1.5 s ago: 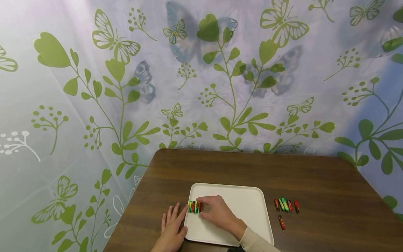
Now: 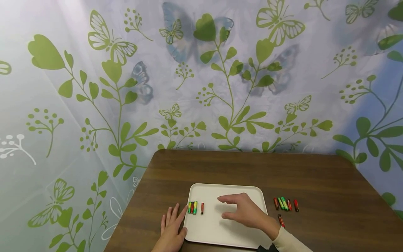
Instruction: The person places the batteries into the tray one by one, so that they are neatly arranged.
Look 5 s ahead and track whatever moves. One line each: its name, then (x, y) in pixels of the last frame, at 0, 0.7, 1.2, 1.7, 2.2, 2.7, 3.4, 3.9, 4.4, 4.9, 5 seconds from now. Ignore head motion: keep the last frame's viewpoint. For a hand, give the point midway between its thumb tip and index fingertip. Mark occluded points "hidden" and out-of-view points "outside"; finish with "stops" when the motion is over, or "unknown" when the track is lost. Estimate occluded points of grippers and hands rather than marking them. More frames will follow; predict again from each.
orange-red and black battery: (281, 220) (281, 220) (281, 220) (281, 220) (281, 221) (265, 208) (237, 202) (223, 202) (212, 206) (208, 206) (206, 206)
right hand: (223, 209) (254, 213) (277, 217) (282, 221) (281, 221) (265, 209) (239, 203) (224, 203) (213, 206) (208, 206) (207, 206)

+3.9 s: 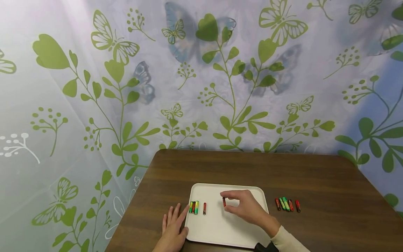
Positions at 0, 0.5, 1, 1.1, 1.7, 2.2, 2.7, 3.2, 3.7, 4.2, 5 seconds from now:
orange-red and black battery: (224, 202) (213, 205) (209, 206) (208, 206) stops
right hand: (226, 203) (215, 206) (209, 206) (209, 206) (208, 206) (226, 203) (249, 205) (275, 205) (297, 205) stops

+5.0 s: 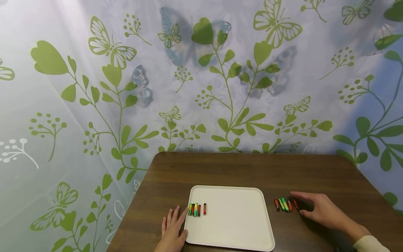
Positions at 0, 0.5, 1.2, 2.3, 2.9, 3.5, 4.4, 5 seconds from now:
red battery with black end: (296, 205) (294, 204) (292, 200) (245, 199) (227, 205) (216, 207) (207, 208) (206, 208)
right hand: (298, 205) (295, 206) (292, 200) (246, 201) (228, 206) (217, 208) (208, 208) (206, 209)

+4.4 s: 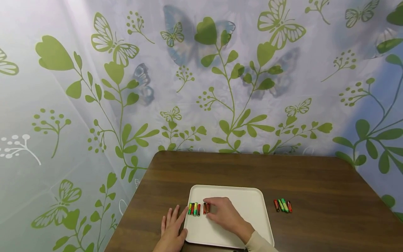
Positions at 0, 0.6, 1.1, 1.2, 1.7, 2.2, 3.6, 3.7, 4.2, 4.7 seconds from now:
orange-red and black battery: (290, 206) (290, 206) (290, 206) (290, 206) (290, 206) hidden (290, 206) (290, 206) (292, 204) (270, 197)
right hand: (208, 209) (207, 209) (218, 206) (221, 206) (239, 203) (259, 201) (290, 206) (290, 206) (292, 204) (270, 197)

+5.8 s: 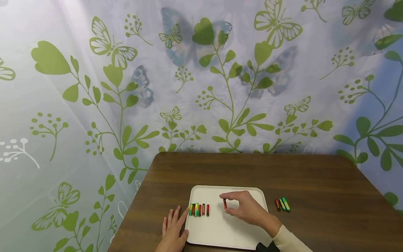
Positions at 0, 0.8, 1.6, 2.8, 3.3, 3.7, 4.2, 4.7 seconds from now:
orange-red and black battery: (225, 204) (211, 209) (207, 209) stops
right hand: (226, 205) (211, 210) (206, 211) (248, 200) (268, 200) (281, 200) (286, 205) (287, 205)

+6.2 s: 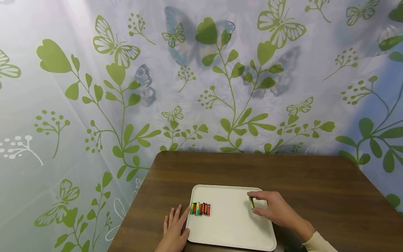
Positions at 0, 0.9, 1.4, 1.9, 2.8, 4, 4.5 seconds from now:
green and yellow battery: (252, 202) (219, 208) (212, 209) stops
right hand: (253, 204) (220, 210) (214, 210) (212, 210) (224, 207) (273, 204) (284, 205)

